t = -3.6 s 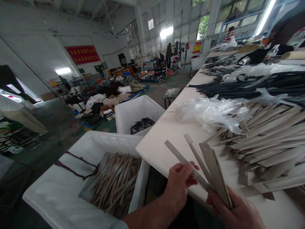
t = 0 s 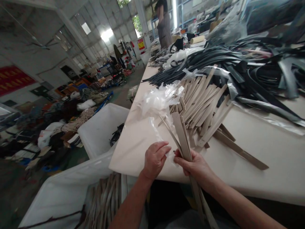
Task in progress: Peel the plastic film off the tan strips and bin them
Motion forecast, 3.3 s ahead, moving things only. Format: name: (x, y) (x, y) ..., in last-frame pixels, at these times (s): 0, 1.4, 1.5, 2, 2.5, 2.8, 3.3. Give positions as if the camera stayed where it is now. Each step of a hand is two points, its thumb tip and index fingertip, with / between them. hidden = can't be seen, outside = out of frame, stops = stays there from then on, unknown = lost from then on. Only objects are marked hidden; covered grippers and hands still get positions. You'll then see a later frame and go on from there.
bunch of tan strips: (187, 154) (213, 181) (214, 179) (213, 179) (213, 181) (215, 181) (212, 185)
tan strip: (178, 146) (194, 172) (193, 171) (193, 171) (195, 171) (197, 169) (187, 168)
clear plastic film sleeve: (156, 133) (148, 139) (151, 140) (151, 142) (148, 143) (149, 142) (153, 140)
left hand: (164, 151)/(170, 146) (154, 142)/(157, 142) (155, 142)/(158, 142) (155, 144)/(158, 145) stops
right hand: (173, 157)/(176, 155) (213, 183)/(207, 180) (213, 182)/(209, 180) (212, 179)/(207, 176) (211, 182)/(206, 177) (211, 181)/(207, 176) (215, 186)/(206, 179)

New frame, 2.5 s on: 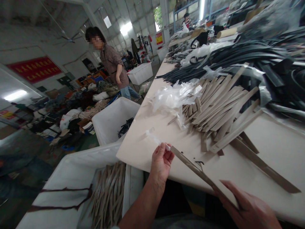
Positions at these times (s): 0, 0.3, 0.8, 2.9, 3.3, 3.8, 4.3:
bunch of tan strips: (223, 191) (225, 191) (222, 194) hidden (222, 199) (227, 196) (223, 197)
tan strip: (204, 177) (206, 175) (195, 172) (190, 171) (190, 172) (198, 173) (195, 170)
clear plastic film sleeve: (156, 139) (157, 139) (162, 138) (160, 140) (155, 143) (147, 137) (152, 140)
left hand: (163, 143)/(165, 145) (164, 143)/(166, 144) (165, 144)/(166, 145) (165, 152)/(168, 149) (166, 152)/(165, 153) (162, 149)/(164, 148) (164, 149)/(166, 148)
right hand: (221, 191)/(216, 186) (221, 191)/(217, 185) (225, 196)/(215, 187) unknown

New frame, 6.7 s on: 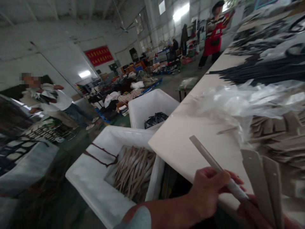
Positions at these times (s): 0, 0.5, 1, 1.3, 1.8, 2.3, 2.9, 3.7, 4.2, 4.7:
bunch of tan strips: hidden hidden outside outside outside (269, 183) (261, 183) outside outside outside
tan strip: (234, 187) (128, 151) hidden hidden hidden hidden hidden hidden hidden hidden
clear plastic film sleeve: (235, 189) (128, 151) hidden hidden hidden hidden hidden hidden hidden hidden
clear plastic film sleeve: hidden hidden (246, 130) (245, 132) (249, 149) (235, 195) outside (207, 150) (210, 157) (204, 154)
left hand: (226, 169)/(233, 174) (133, 133)/(133, 133) (216, 128)/(213, 129) (253, 127)/(241, 129) (252, 155)/(237, 157) (239, 184)/(229, 181) outside/(249, 226) (217, 150)/(214, 153) (231, 159)/(227, 161) (225, 157)/(221, 158)

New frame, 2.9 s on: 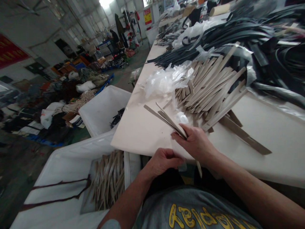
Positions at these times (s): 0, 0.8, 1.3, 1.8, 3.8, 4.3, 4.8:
bunch of tan strips: (182, 132) (224, 150) (220, 169) (219, 172) (190, 149) (194, 148) (197, 146)
tan strip: hidden (198, 150) (202, 150) (201, 151) (176, 143) (94, 142) hidden
clear plastic film sleeve: (183, 165) (149, 126) (152, 131) (148, 131) (176, 144) (86, 142) hidden
left hand: (185, 163)/(185, 161) (157, 123)/(158, 126) (165, 125)/(166, 128) (162, 126)/(163, 127) (169, 133)/(173, 134) (78, 132)/(87, 130) (108, 140)/(109, 139)
right hand: (174, 134)/(178, 138) (204, 153)/(202, 152) (223, 165)/(209, 157) (225, 167)/(208, 159) (182, 151)/(187, 160) unknown

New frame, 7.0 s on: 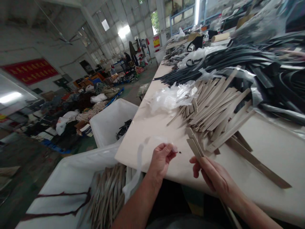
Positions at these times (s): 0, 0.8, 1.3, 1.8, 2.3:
bunch of tan strips: (204, 162) (200, 169) (198, 169) (197, 167) (195, 165)
tan strip: hidden (192, 163) (188, 164) (184, 155) (183, 158)
clear plastic film sleeve: (141, 153) (153, 128) (161, 128) (168, 133) (174, 148)
left hand: (173, 145)/(173, 148) (178, 146)/(178, 148) (176, 148)/(176, 153) (185, 152)/(187, 155) (173, 146)/(175, 145)
right hand: (199, 157)/(191, 166) (188, 164)/(191, 177) (192, 170)/(194, 184) unknown

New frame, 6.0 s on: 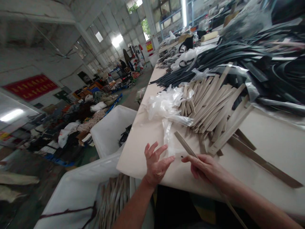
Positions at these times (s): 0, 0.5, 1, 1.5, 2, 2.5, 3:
bunch of tan strips: (203, 165) (204, 165) (215, 162) (222, 169) (196, 178) (187, 183) (181, 174)
clear plastic film sleeve: (167, 139) (170, 143) (170, 142) (156, 135) (148, 143) (140, 144) (158, 156)
left hand: (169, 158)/(175, 159) (178, 166)/(182, 166) (211, 212)/(194, 201) (180, 155)/(179, 158) (161, 151)/(164, 152) (157, 159)/(159, 160) (169, 169)/(174, 167)
right hand: (186, 155)/(183, 163) (181, 150)/(187, 157) (194, 149)/(191, 154) (202, 156)/(196, 162) (186, 178)/(193, 191) (183, 182)/(190, 198) (179, 177)/(182, 189)

